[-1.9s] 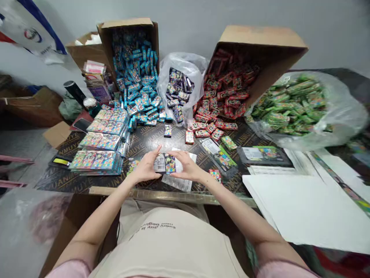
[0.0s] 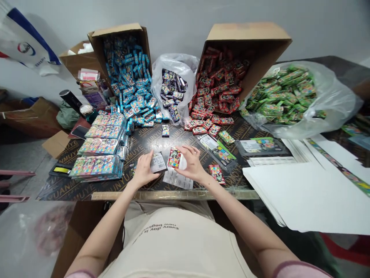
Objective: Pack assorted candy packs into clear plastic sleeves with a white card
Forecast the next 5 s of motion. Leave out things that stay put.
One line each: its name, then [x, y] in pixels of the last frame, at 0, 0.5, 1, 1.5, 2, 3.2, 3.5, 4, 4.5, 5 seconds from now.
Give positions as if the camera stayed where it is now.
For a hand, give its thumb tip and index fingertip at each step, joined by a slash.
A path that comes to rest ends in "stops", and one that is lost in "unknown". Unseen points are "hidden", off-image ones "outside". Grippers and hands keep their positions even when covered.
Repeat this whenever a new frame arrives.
clear sleeve with printed card: [151, 164] [154, 162] [150, 167] [143, 169] [146, 163] [141, 174] [150, 172] [153, 172] [157, 173] [145, 157]
green candy pack: [226, 137] [226, 137] [228, 136] [179, 170] [176, 157] hidden hidden hidden hidden hidden
left hand: [158, 172]/[154, 149] [160, 172]/[158, 152] [156, 170]/[152, 155] [182, 165]/[177, 170] [154, 171]/[149, 151] [142, 155]/[139, 154] [147, 154]/[147, 153] [151, 155]/[148, 153] [158, 160]/[159, 161] [137, 150]/[138, 150]
right hand: [175, 168]/[174, 148] [171, 172]/[176, 146] [226, 139]/[233, 131] [177, 158]/[175, 158] [175, 167]/[177, 149] [148, 151]/[153, 144] [154, 152]/[156, 144] [155, 151]/[157, 151] [162, 159]/[162, 162] [174, 161]/[178, 146]

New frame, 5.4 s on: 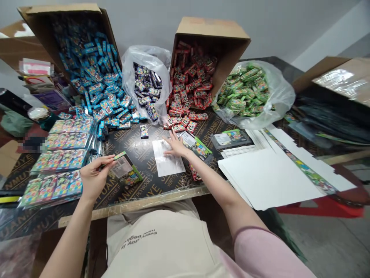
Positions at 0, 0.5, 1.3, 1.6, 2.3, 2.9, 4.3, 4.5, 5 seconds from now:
clear sleeve with printed card: [126, 170] [141, 181] [141, 188] [135, 177] [132, 174] stops
white label sheet: [168, 157] [169, 155] [169, 156] [168, 155] [166, 160] [164, 155] [173, 191] [172, 193] [173, 195]
left hand: [114, 161]/[114, 160] [137, 169]/[140, 170] [136, 174]/[140, 174] [122, 160]/[123, 158] [170, 169]/[164, 158] [164, 168]/[160, 161] [163, 170]/[161, 172] stops
right hand: [164, 153]/[162, 137] [174, 148]/[175, 139] [168, 145]/[168, 138] [169, 144]/[171, 138] [182, 158]/[183, 149] [178, 167]/[176, 160] [165, 169]/[163, 169] [167, 169]/[164, 171] [161, 171]/[155, 162]

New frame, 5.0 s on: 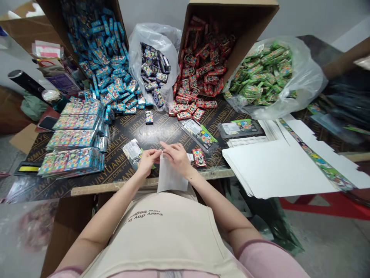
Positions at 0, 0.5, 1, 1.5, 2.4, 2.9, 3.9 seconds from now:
clear sleeve with printed card: [134, 154] [134, 154] [141, 161] [146, 159] [145, 164] [141, 134] [135, 161]
white label sheet: [172, 173] [175, 158] [182, 160] stops
red candy pack: [198, 158] [204, 152] [186, 147] [179, 151] stops
left hand: [165, 150]/[163, 155] [159, 139]/[157, 146] [142, 143]/[140, 137] [144, 143]/[146, 140] [149, 147]/[146, 147] [119, 141]/[118, 140] [139, 156]/[139, 151]
right hand: [163, 153]/[157, 143] [204, 157]/[214, 139] [186, 148]/[195, 132] [157, 130]/[162, 106] [144, 142]/[150, 119] [162, 132]/[175, 121] [146, 142]/[151, 122]

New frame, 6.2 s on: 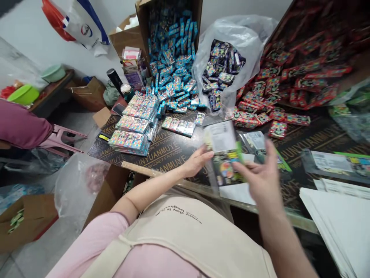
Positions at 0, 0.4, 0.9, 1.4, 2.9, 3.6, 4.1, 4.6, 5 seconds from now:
clear sleeve with printed card: [224, 154] [194, 164] [196, 169] [186, 166] hidden [194, 177] [204, 155] [205, 152] [205, 163]
left hand: [216, 151]/[221, 142] [188, 149]/[208, 158] [195, 152]/[201, 156] [185, 154]/[198, 164] unknown
right hand: [235, 162]/[266, 141] [205, 156]/[245, 133] unknown

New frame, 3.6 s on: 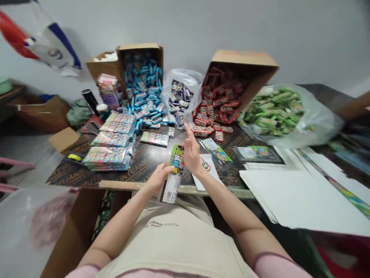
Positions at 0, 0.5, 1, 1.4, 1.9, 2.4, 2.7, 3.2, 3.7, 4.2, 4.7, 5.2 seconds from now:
clear sleeve with printed card: [174, 174] [178, 159] [178, 156] [180, 165] [180, 166] [179, 169] [178, 169] [167, 158] [162, 170] stops
purple candy pack: [171, 132] [171, 132] [171, 132] [171, 132] [171, 132] [171, 132] [171, 132] [171, 132] [171, 133] [186, 135] [190, 136] [190, 136]
blue candy pack: hidden hidden hidden hidden hidden hidden hidden hidden hidden hidden [173, 150] [185, 156]
left hand: [176, 166]/[179, 163] [176, 151]/[170, 158] [177, 158]/[176, 158] [179, 157]/[178, 154] [178, 154]/[178, 152] [178, 156]/[178, 157] [178, 159]/[177, 160] [152, 152]/[149, 148] [161, 151]/[160, 147] [152, 118]/[150, 116] [172, 143]/[170, 141] [176, 171]/[173, 150]
right hand: [185, 137]/[183, 123] [183, 146]/[195, 132] [184, 153]/[193, 140] [189, 144]/[192, 137] [188, 151]/[195, 137] [186, 152]/[191, 136] [188, 161]/[184, 154] [179, 160]/[187, 142] [169, 137]/[170, 125] [182, 137]/[184, 127] [177, 153]/[177, 137] [183, 164]/[188, 140]

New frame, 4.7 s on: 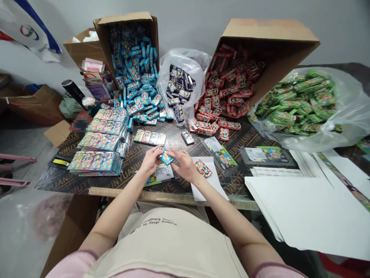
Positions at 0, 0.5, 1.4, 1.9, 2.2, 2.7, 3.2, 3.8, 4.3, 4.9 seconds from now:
clear sleeve with printed card: [157, 176] [157, 173] [157, 174] [155, 168] [151, 168] [145, 174] [150, 170] [153, 167] [151, 172] [144, 175]
purple candy pack: [187, 137] [187, 137] [187, 137] [187, 137] [188, 139] [166, 161] [178, 165] [170, 165] hidden hidden
blue candy pack: [166, 158] [180, 165] [179, 174] [174, 165] hidden hidden hidden hidden hidden hidden
red candy pack: hidden hidden hidden hidden hidden hidden hidden hidden [205, 128] [171, 176]
left hand: [165, 149]/[164, 145] [170, 181]/[168, 155] [164, 184]/[169, 158] [163, 179]/[163, 151] [161, 177]/[162, 152] [164, 157]/[165, 159] [161, 181]/[161, 157] [161, 177]/[160, 150] [163, 178]/[161, 156] [172, 165]/[167, 150]
right hand: [172, 161]/[171, 144] [177, 175]/[185, 147] [176, 186]/[177, 157] [173, 182]/[181, 151] [182, 150]/[191, 134] [167, 170]/[174, 146] [179, 173]/[177, 152] [172, 174]/[180, 150] [205, 131]/[210, 119] [174, 184]/[172, 156]

